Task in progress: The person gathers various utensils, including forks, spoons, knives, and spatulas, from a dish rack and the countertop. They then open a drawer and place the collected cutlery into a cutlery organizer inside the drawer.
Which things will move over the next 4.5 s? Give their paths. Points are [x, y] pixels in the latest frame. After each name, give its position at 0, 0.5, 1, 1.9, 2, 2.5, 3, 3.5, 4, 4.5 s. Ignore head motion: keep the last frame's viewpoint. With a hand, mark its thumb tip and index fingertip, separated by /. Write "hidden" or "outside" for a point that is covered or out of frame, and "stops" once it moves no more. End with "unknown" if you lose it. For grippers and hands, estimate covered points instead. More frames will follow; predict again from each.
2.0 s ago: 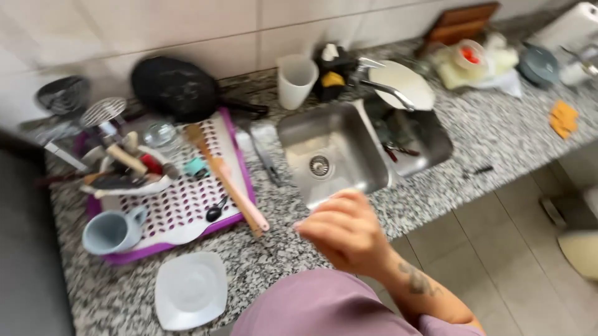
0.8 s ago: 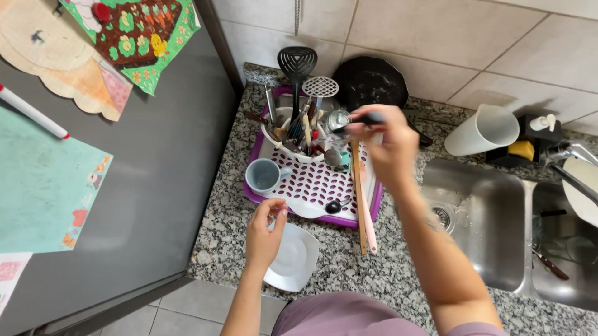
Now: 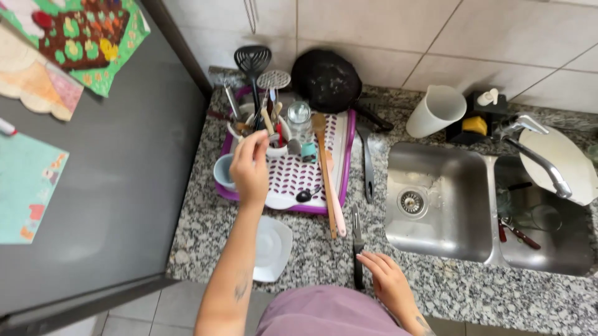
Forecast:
wooden-handled spoon: [267, 139] [367, 213] [359, 231] [361, 227] stops
cream-handled spoon: hidden hidden [238, 129] [389, 209] [392, 209] [392, 210] [391, 211] [384, 213] [382, 216] [365, 212]
left hand: [268, 147]/[269, 136] [286, 178]/[282, 167] [235, 130]/[238, 124] [257, 110]/[259, 100] [264, 109]/[262, 98] [268, 123]/[266, 107] [271, 109]/[263, 102] [266, 103]/[256, 109] [263, 108]/[257, 99] [350, 235]/[351, 231]
right hand: [377, 275]/[359, 256] [360, 231]/[361, 242] [360, 244]/[369, 237] [380, 212]/[371, 221] [383, 213]/[374, 223] [383, 213]/[373, 222] [382, 216]/[374, 223] [376, 215]/[369, 223] [374, 221]/[366, 228] [357, 214]/[338, 216]

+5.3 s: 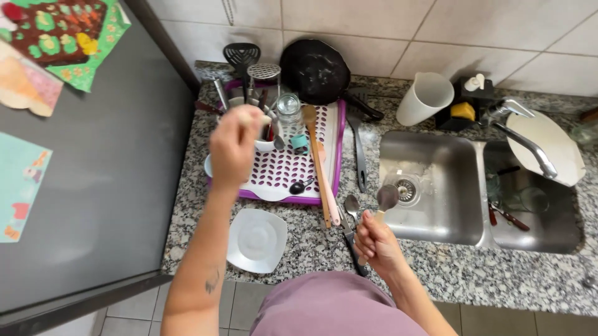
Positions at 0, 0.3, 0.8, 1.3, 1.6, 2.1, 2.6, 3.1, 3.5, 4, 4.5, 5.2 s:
cream-handled fork: [254, 119] [342, 222] [390, 212] [350, 208] [389, 205] hidden hidden hidden hidden hidden hidden hidden
bunch of cutlery: [377, 218] [356, 214] [384, 211] [340, 206] [378, 206] [364, 216] [376, 222] [372, 212] [342, 197] [377, 196] [372, 194] [364, 194]
left hand: [260, 119]/[263, 126] [334, 233]/[343, 236] [243, 130]/[238, 119] [319, 213]/[324, 211] [291, 160]/[305, 154] [314, 193]/[315, 190] [274, 127]/[265, 111] [277, 125]/[276, 122] [335, 182]/[335, 179] [268, 106]/[258, 94] [243, 80]/[237, 77] [291, 171]/[286, 159]
right hand: [367, 211]/[358, 230] [349, 209]/[333, 207] [374, 204]/[367, 212] [337, 201]/[321, 195] [365, 199]/[363, 199] [336, 229]/[353, 231] [355, 231]/[364, 217] [352, 214]/[358, 218] [322, 219]/[341, 201] [354, 207]/[364, 203] [349, 202]/[357, 203] [357, 190]/[350, 191]

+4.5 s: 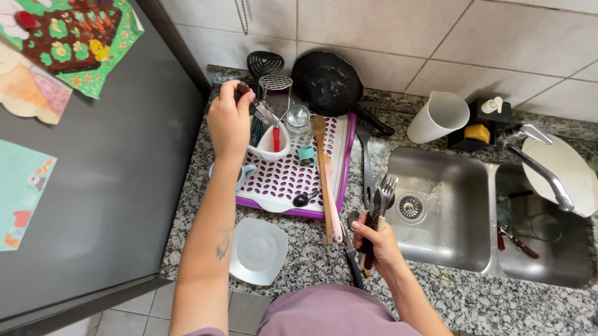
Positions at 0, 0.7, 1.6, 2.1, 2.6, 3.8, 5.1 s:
bunch of cutlery: [376, 219] [368, 217] [343, 224] [370, 228] [349, 231] [370, 231] [388, 250]
left hand: [251, 96]/[245, 93] [294, 190]/[290, 176] [324, 243]/[324, 237] [242, 136]/[244, 131] [260, 153]/[263, 148] [244, 102]/[243, 99] [344, 282]/[370, 269]
right hand: [351, 225]/[360, 226] [360, 213]/[353, 213] [338, 216]/[325, 213] [361, 229]/[361, 216] [339, 229]/[341, 223] [362, 238]/[360, 225] [392, 253]/[381, 213]

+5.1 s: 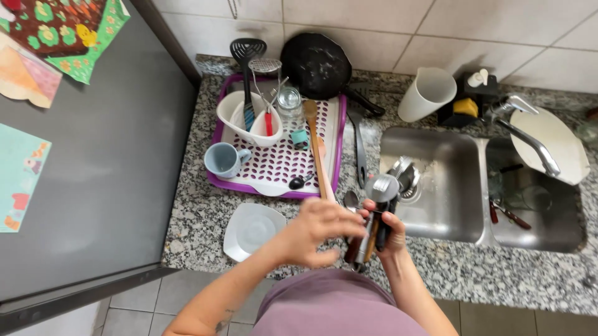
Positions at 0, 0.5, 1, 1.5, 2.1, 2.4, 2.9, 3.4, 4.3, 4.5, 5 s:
black-handled carving fork: [347, 237] [347, 237] [347, 237] [347, 237] [350, 222] [349, 214] [380, 248] outside outside outside outside
wooden-handled spoon: [351, 203] [351, 203] [351, 203] [351, 203] [359, 221] [351, 215] [388, 214] outside outside outside outside
bunch of cutlery: [379, 215] [391, 203] [391, 210] [438, 264] outside outside outside outside outside outside outside
small wire whisk: [278, 91] [278, 87] [246, 126] [339, 223] [346, 222] [354, 211] [397, 200] outside outside outside outside
left hand: [338, 244]/[362, 228] [263, 98]/[273, 84] [247, 140]/[253, 138] [342, 248]/[345, 239] [370, 242]/[349, 238] [359, 228]/[342, 218] [392, 228]/[381, 225] outside outside outside outside
right hand: [383, 215]/[372, 181] [397, 206]/[387, 199] [402, 207]/[384, 197] [446, 265]/[432, 248] outside outside outside outside outside outside outside

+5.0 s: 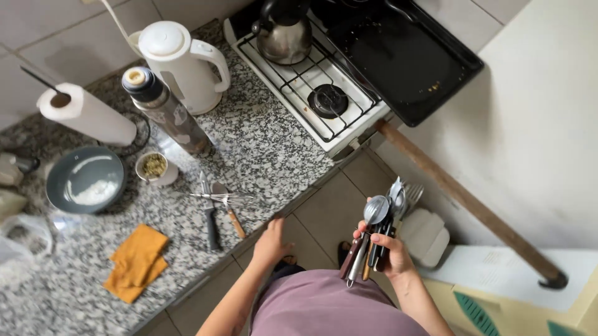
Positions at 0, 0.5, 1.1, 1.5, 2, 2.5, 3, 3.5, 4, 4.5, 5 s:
cream-handled spoon: hidden hidden hidden hidden outside outside outside [302, 324] [332, 270] [293, 255] [293, 274]
bunch of cutlery: [376, 229] [433, 214] [402, 266] outside outside outside outside [286, 329] outside outside [293, 317]
white kitchen drawer: [285, 211] [299, 221] [320, 260] stops
white cutlery organizer: hidden hidden [300, 262] [300, 262] [300, 262] [291, 250] [296, 257] [298, 278] stops
left hand: [290, 241]/[282, 220] [318, 257]/[302, 246] [373, 316]/[356, 313] [361, 328]/[336, 319] outside outside outside [296, 306]/[291, 307] [295, 327]/[289, 322] outside/[289, 334] [306, 302]/[288, 294]
right hand: [374, 237]/[371, 202] [433, 229]/[415, 221] [401, 284]/[388, 276] outside/[332, 331] outside [331, 287]/[316, 281] [334, 306]/[323, 294] [302, 324]/[302, 303] [324, 271]/[324, 270] [299, 268]/[295, 252] [309, 302]/[305, 294]

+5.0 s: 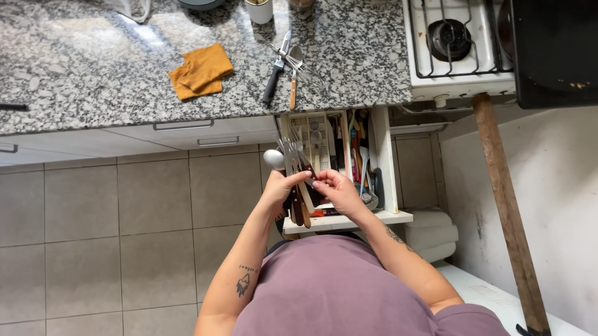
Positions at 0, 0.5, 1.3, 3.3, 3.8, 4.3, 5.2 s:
bunch of cutlery: [295, 182] [286, 192] [279, 196] [290, 191] [290, 191] [288, 192] [296, 184]
brown-handled fork: [306, 166] [335, 157] hidden hidden hidden hidden hidden
dark-handled table knife: [313, 191] [294, 187] [291, 173] hidden hidden hidden hidden
black-handled teaspoon: hidden hidden [282, 172] [298, 173] [297, 179] [297, 176] [308, 164]
left hand: [314, 176]/[301, 166] [302, 183]/[293, 174] [296, 182]/[285, 179] [301, 181]/[304, 173] [299, 184]/[302, 178] [299, 183]/[302, 176] [313, 179]/[303, 160]
right hand: [314, 183]/[314, 178] [333, 174]/[331, 172] [296, 190]/[295, 179] [576, 178]/[582, 183] [597, 97]/outside unknown

